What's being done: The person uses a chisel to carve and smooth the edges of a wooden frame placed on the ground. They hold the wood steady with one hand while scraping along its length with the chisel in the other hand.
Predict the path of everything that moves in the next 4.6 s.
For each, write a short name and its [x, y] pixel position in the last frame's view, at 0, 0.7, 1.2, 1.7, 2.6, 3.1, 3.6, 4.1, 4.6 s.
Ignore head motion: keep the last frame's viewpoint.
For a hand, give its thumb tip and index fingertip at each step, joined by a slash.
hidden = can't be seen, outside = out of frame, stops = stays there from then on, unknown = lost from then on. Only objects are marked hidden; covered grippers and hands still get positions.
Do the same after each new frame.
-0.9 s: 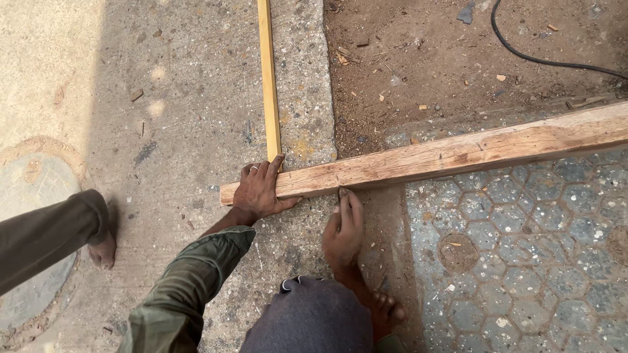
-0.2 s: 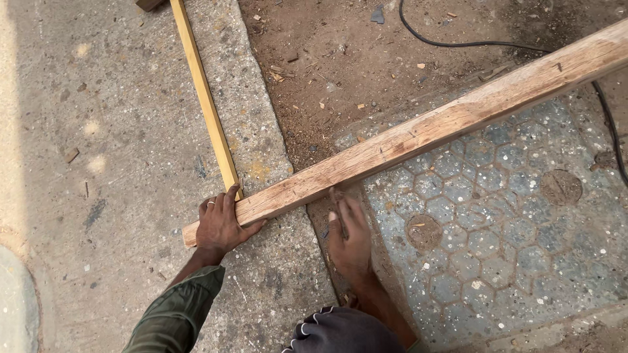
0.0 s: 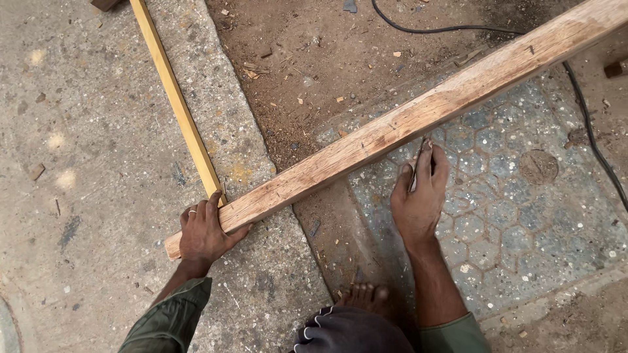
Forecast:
flat metal scraper blade: [420, 162] [435, 133] [454, 150] [384, 175] [434, 125] [439, 130] [449, 125] [429, 115] [434, 116]
left hand: [250, 228]/[215, 192] [252, 228]/[220, 194] [252, 229]/[221, 197] [251, 230]/[222, 198] [250, 230]/[222, 201] [251, 230]/[223, 202] [256, 232]/[230, 205] [260, 238]/[234, 211] [269, 253]/[245, 223]
right hand: [404, 171]/[422, 146] [432, 137]/[441, 122] [444, 158]/[447, 142] [385, 180]/[386, 164] [442, 129]/[433, 127] [434, 135]/[442, 120] [451, 135]/[442, 113] [443, 136]/[439, 113] [426, 126]/[442, 122]

